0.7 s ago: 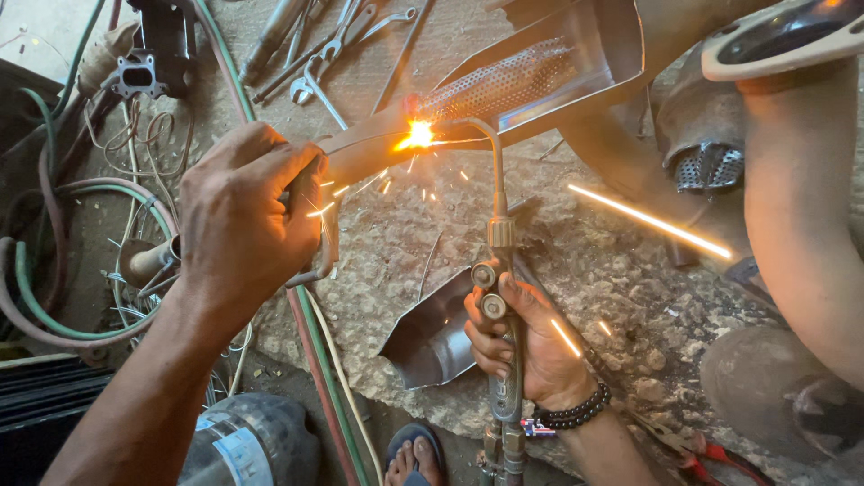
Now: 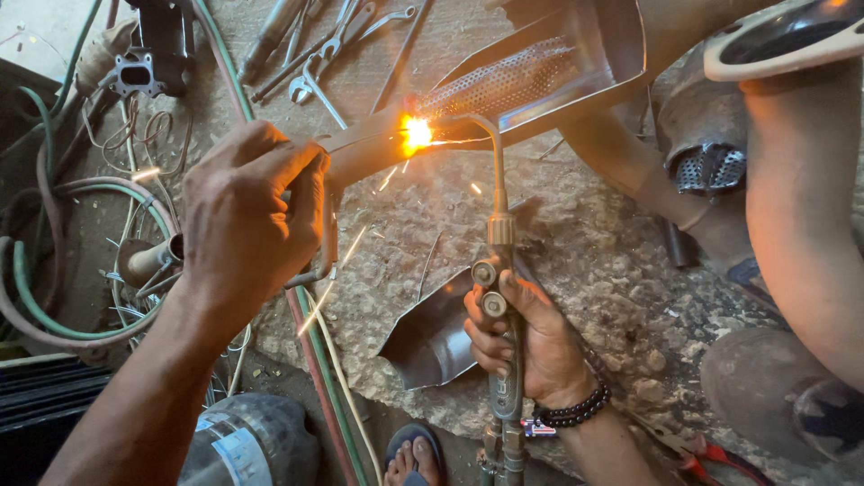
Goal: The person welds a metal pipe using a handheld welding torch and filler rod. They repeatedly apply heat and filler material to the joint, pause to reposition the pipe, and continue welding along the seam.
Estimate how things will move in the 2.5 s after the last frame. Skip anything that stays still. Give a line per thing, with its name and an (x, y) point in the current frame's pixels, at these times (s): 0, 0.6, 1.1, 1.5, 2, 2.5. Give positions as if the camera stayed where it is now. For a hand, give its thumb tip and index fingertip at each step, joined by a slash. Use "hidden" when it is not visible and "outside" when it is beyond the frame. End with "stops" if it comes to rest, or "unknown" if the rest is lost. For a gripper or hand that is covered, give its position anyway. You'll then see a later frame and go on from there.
right hand: (505, 279)/(491, 300) (503, 275)/(489, 303) (501, 275)/(485, 282) stops

